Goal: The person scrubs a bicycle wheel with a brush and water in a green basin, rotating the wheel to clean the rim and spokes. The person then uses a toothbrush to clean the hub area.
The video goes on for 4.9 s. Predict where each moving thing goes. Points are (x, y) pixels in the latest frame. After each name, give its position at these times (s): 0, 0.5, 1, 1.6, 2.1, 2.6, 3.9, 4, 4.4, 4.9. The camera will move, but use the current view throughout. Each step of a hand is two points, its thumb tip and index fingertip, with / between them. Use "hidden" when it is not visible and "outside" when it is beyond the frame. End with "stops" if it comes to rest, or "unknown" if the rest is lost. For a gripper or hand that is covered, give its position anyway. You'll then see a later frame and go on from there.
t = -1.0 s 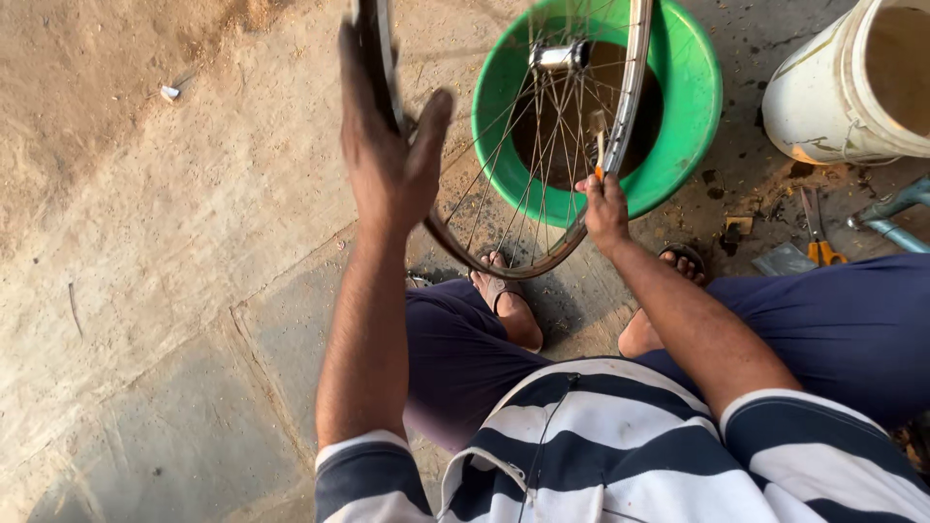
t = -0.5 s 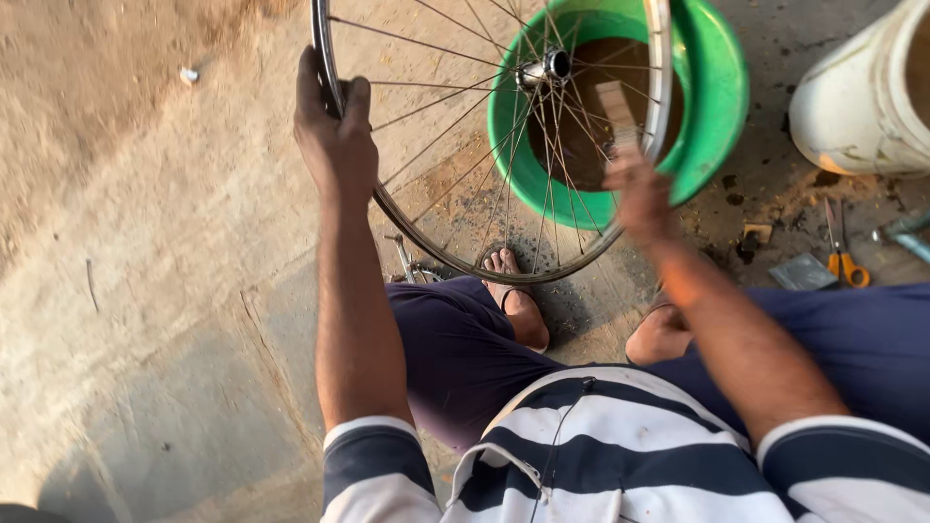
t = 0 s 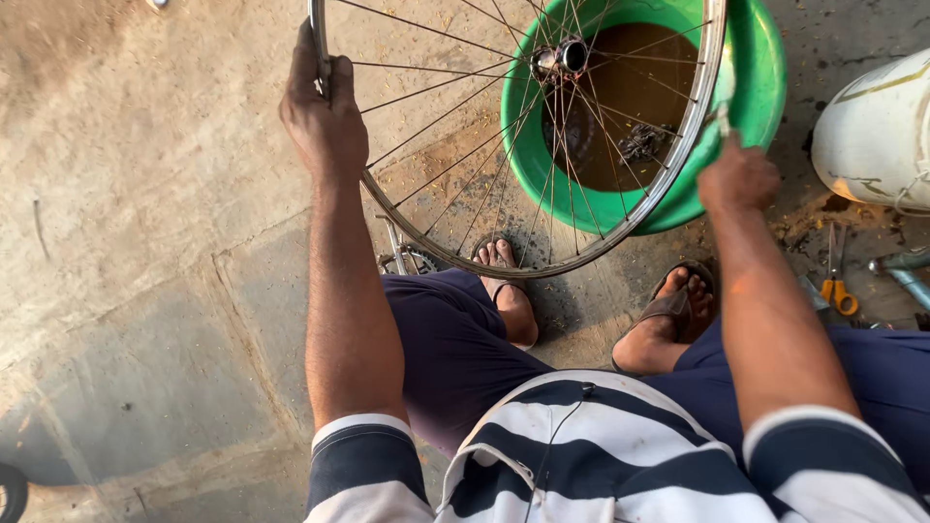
spoked metal bicycle wheel: (539, 64) (537, 58) (528, 58) (533, 57) (544, 61) (540, 57) (558, 16) (556, 15) (543, 64) (534, 68)
orange-handled toothbrush: (724, 116) (567, 90) (569, 75) (572, 68) (587, 114) (583, 77) (571, 164) (527, 157) (754, 132) (680, 122)
left hand: (341, 58)/(303, 21) (341, 46)/(330, 26) (345, 45)/(337, 34) (347, 48)/(318, 10) (352, 48)/(322, 10) (351, 46)/(317, 6) (405, 59)/outside (397, 62)/outside (359, 43)/(321, 5) (345, 44)/(343, 41)
right hand: (720, 163)/(729, 144) (574, 128)/(577, 90) (577, 142)/(584, 102) (580, 133)/(586, 92) (587, 136)/(594, 96) (586, 131)/(595, 92) (553, 196)/(544, 198) (522, 196)/(513, 198) (749, 154)/(764, 132) (694, 152)/(691, 129)

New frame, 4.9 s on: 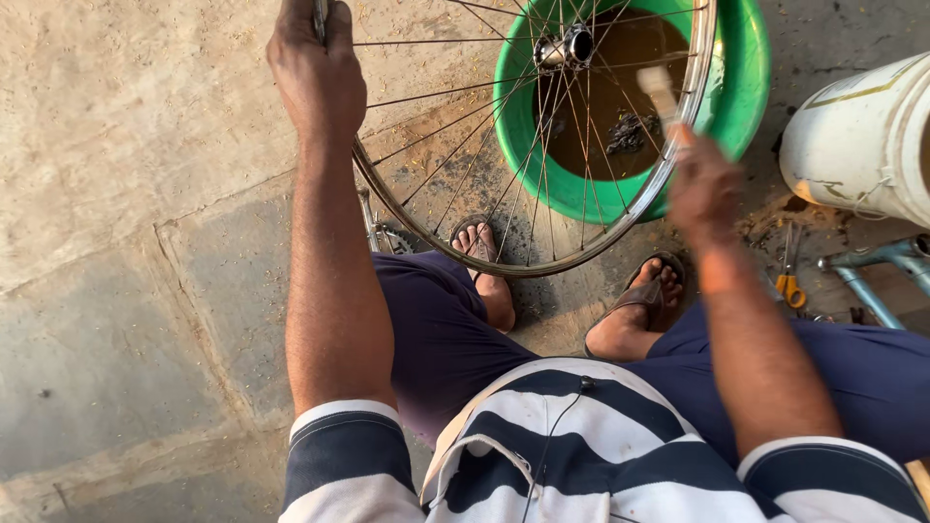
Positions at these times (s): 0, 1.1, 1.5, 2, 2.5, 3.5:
spoked metal bicycle wheel: (542, 52) (531, 59) (543, 59) (542, 59) (547, 62) (556, 39)
orange-handled toothbrush: (671, 119) (584, 85) (597, 108) (588, 86) (593, 122) (540, 153)
left hand: (339, 6)/(336, 2) (344, 18)/(342, 26) (345, 9)/(338, 15) (352, 10)/(347, 6) (344, 4)/(340, 2) (399, 57)/outside
right hand: (683, 150)/(682, 126) (607, 136)/(607, 104) (613, 133)/(610, 99) (608, 139)/(612, 105) (595, 132)/(600, 96) (543, 190)/(531, 186)

